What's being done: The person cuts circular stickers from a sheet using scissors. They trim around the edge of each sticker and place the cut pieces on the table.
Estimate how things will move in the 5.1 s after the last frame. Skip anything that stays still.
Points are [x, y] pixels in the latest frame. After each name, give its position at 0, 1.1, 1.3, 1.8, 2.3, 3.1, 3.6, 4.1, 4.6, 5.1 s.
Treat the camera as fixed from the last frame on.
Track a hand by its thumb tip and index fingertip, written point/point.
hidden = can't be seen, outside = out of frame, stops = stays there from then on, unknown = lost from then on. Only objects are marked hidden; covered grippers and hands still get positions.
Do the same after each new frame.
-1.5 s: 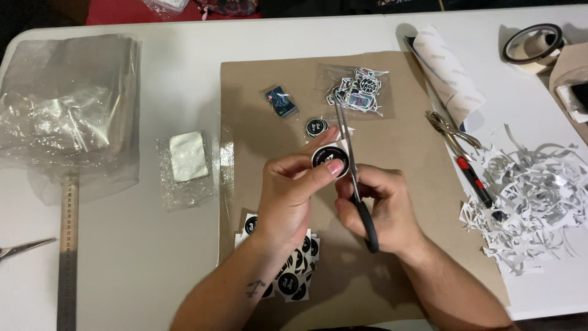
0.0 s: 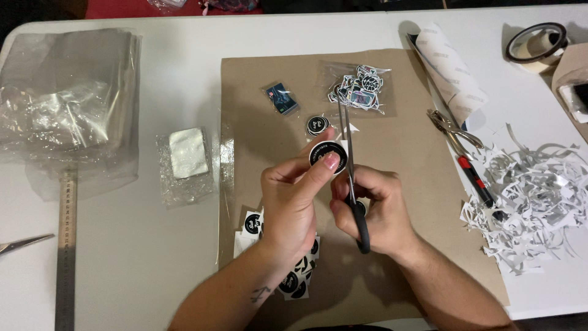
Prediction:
large black-handled scissors: [353, 191] [360, 194] [360, 196] [357, 193] [357, 194] [366, 197] [392, 182] [459, 158] outside [519, 222]
round black sticker: [328, 158] [325, 158] [324, 158] [328, 163] [327, 164] [332, 170] [331, 172] [352, 187] [348, 211] [349, 217]
left hand: [340, 162]/[334, 160] [338, 164]/[331, 160] [338, 164]/[330, 159] [341, 164]/[340, 157] [340, 167]/[340, 161] [346, 176]/[344, 173] [345, 177]/[346, 166] [362, 193]/[360, 191] [347, 216]/[340, 193] [286, 302]/[273, 273]
right hand: [329, 203]/[340, 201] [338, 204]/[353, 208] [340, 206]/[355, 210] [339, 206]/[353, 211] [338, 208]/[354, 209] [351, 211]/[360, 215] [360, 196]/[373, 196] [415, 174]/[437, 175] [560, 215]/[579, 212] [485, 221]/[499, 220]

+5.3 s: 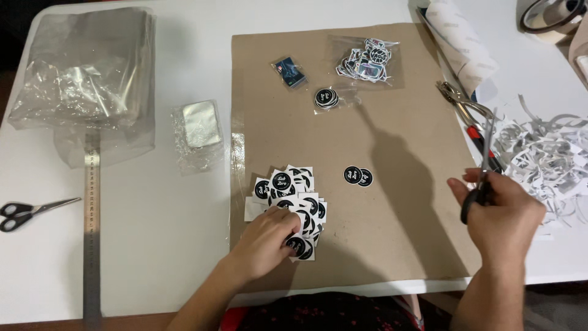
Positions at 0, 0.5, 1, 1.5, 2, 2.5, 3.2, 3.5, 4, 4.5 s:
large black-handled scissors: [483, 177] [428, 187] [447, 159] [398, 188] [391, 189] [396, 187] [400, 198] [406, 200] [410, 211] [415, 205]
round black sticker on white square backing: [296, 246] [365, 190] [400, 157] [378, 141] [382, 143] [387, 148] [388, 157] [391, 166] [391, 174] [406, 164]
left hand: [289, 252]/[291, 236] [365, 189]/[361, 188] [407, 157]/[410, 156] [386, 138]/[384, 144] [390, 142]/[384, 151] [395, 147]/[388, 154] [398, 158]/[371, 172] [400, 169]/[392, 171] [398, 178]/[392, 179] [411, 164]/[415, 154]
right hand: [453, 182]/[470, 176] [388, 208]/[405, 201] [396, 172]/[416, 177] [366, 200]/[376, 198] [360, 195]/[374, 201] [363, 194]/[377, 201] [372, 204]/[385, 209] [379, 206]/[391, 214] [383, 219]/[397, 225] [386, 210]/[397, 216]

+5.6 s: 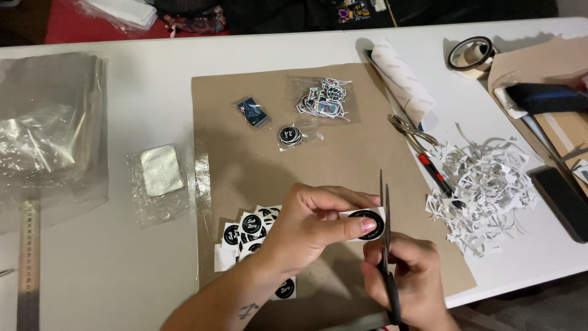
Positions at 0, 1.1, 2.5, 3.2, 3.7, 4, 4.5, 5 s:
large black-handled scissors: [385, 255] [356, 216] [351, 198] [340, 201] [340, 200] [340, 200] [345, 203] [349, 203]
round black sticker on white square backing: [365, 224] [321, 201] [316, 173] [311, 174] stops
left hand: [372, 228]/[372, 215] [330, 202]/[330, 193] [321, 173]/[327, 164] [322, 173]/[319, 197] [322, 177]/[323, 178] [323, 177]/[322, 174] [323, 173]/[326, 179] [321, 175]/[322, 177]
right hand: [362, 263]/[374, 269] [338, 230]/[352, 231] [332, 215]/[346, 215] [325, 216]/[334, 216] [323, 211]/[333, 213] [325, 211]/[335, 215] [327, 215]/[342, 218] [337, 217]/[351, 217]

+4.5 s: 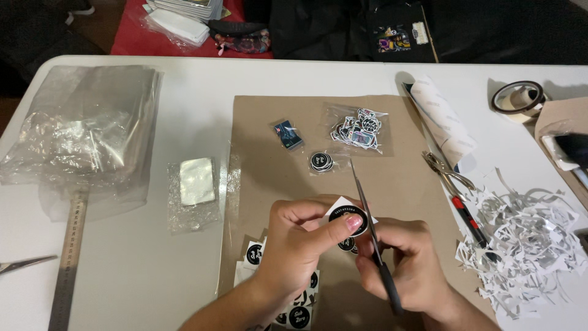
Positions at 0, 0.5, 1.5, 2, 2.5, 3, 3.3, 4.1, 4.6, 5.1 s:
large black-handled scissors: [377, 248] [380, 248] [386, 248] [440, 208] [381, 206] [367, 207] [360, 208] [355, 223] stops
round black sticker on white square backing: [348, 220] [347, 219] [349, 220] [356, 222] [352, 224] [336, 219] [341, 204] [334, 196] stops
left hand: [362, 222]/[363, 227] [358, 221]/[358, 222] [360, 224]/[358, 221] [369, 226]/[367, 223] [366, 229]/[369, 212] [347, 226]/[357, 212] [349, 217]/[352, 208] [344, 198]/[338, 215] stops
right hand: [356, 258]/[372, 264] [366, 261]/[381, 263] [369, 261]/[386, 265] [393, 229]/[408, 222] [369, 223]/[370, 212] [353, 219]/[337, 220] [341, 215]/[343, 203] [330, 234]/[343, 239] stops

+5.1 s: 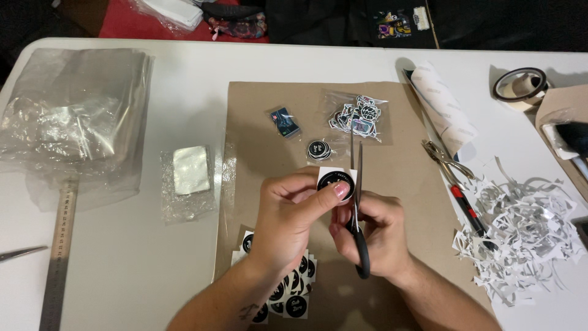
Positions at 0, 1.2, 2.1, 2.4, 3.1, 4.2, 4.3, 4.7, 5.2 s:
large black-handled scissors: [356, 213] [361, 220] [364, 221] [367, 223] [364, 221] [362, 220] [360, 219] [365, 225] [367, 225]
left hand: [347, 189]/[340, 202] [349, 191]/[344, 205] [344, 194]/[345, 190] [345, 194]/[346, 194] [351, 193]/[343, 213] [347, 191]/[343, 203] [344, 189]/[345, 192] [353, 196]/[344, 210] [347, 192]/[350, 192]
right hand: [332, 226]/[343, 228] [342, 229]/[352, 232] [342, 231]/[358, 234] [347, 232]/[360, 237] [344, 232]/[354, 234] [342, 231]/[356, 235] [340, 231]/[354, 235] [344, 232]/[360, 236] [345, 233]/[361, 236]

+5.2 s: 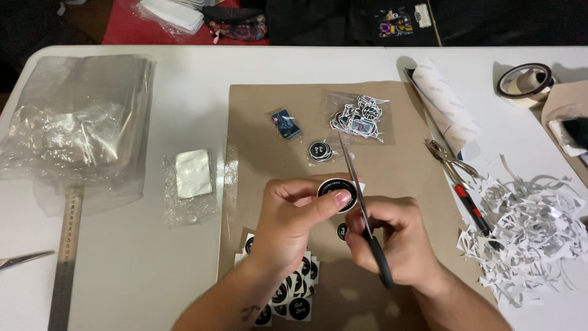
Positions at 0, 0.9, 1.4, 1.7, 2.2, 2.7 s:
large black-handled scissors: [367, 227] [368, 226] [373, 229] [373, 230] [380, 226] [367, 179]
left hand: [346, 195]/[349, 195] [347, 199]/[349, 199] [346, 200]/[347, 198] [350, 205]/[347, 206] [351, 205]/[345, 206] [334, 240]/[333, 239]
right hand: [346, 236]/[362, 238] [347, 236]/[364, 239] [355, 238]/[368, 243] [356, 238]/[369, 242] [363, 241]/[379, 245] [357, 199]/[364, 199]

